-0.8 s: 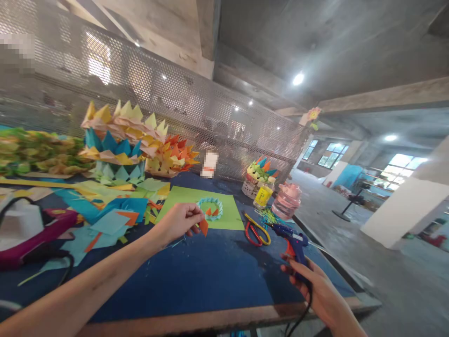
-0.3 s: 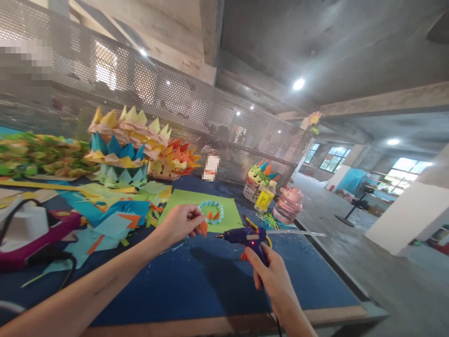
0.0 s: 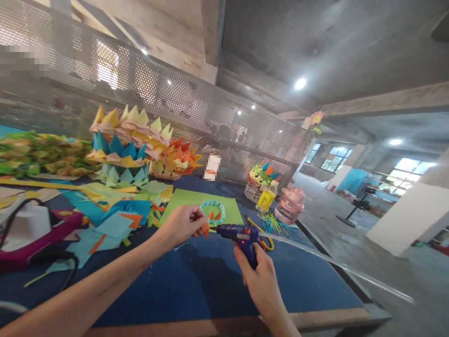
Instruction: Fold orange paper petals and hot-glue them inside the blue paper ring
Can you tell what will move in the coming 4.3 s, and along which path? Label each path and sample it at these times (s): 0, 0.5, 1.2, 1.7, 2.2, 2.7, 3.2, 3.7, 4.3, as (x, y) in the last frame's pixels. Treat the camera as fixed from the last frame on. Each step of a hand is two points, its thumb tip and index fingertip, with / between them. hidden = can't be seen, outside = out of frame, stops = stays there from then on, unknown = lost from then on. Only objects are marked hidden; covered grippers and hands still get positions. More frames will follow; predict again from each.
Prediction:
dark blue hot glue gun: (243, 236) (239, 239) (240, 239) (241, 243) (270, 249) (328, 256) (317, 254) stops
folded orange paper petal: (205, 228) (205, 231) (204, 228) (204, 227) (203, 221) (205, 226) (206, 225) (204, 215) (208, 219)
light blue paper ring: (213, 213) (213, 213) (213, 213) (213, 213) (213, 213) (213, 213) (213, 213) (215, 212) (207, 228)
left hand: (208, 220)/(203, 223) (208, 220)/(204, 224) (208, 220)/(203, 223) (208, 219)/(203, 222) (208, 213)/(202, 215) (210, 217)/(203, 220) (209, 216)/(203, 219) (206, 207)/(199, 209) (213, 212)/(210, 216)
right hand: (236, 248)/(237, 251) (233, 252)/(233, 248) (232, 254)/(232, 248) (232, 257)/(234, 255) (262, 263)/(264, 258) (322, 258)/(326, 271) (298, 246)/(295, 246) (226, 222)/(221, 217) (207, 243)/(209, 237)

